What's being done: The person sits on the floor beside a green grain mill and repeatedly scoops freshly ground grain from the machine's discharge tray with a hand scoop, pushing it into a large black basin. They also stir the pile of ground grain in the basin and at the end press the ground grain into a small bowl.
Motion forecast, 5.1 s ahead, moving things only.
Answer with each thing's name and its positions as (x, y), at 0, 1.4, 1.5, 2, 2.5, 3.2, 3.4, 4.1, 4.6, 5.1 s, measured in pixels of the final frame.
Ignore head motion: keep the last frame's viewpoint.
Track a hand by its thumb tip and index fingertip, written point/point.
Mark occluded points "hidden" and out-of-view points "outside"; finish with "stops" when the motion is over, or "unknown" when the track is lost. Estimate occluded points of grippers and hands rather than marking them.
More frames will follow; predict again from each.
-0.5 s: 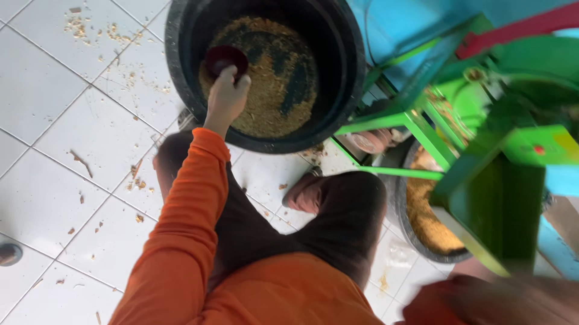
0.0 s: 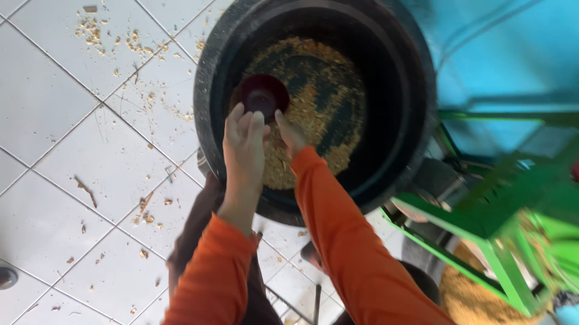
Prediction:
small dark red bowl: (261, 97) (311, 54) (281, 67) (322, 79) (294, 128) (288, 157) (289, 155) (323, 159) (349, 158) (364, 186)
left hand: (259, 115)/(244, 104) (313, 151)/(305, 145) (317, 150)/(308, 142) (348, 188)/(335, 170) (355, 190)/(341, 167) (355, 183)/(342, 159) (348, 173)/(333, 149) (306, 131)/(295, 117) (343, 156)/(327, 112) (405, 202)/(387, 128)
right hand: (276, 105)/(277, 122) (295, 69)/(313, 43) (273, 87)/(281, 57) (315, 110)/(325, 78) (294, 143)/(292, 119) (285, 157)/(280, 147) (287, 156)/(282, 148) (354, 138)/(331, 137) (396, 165)/(364, 141) (418, 194)/(379, 163)

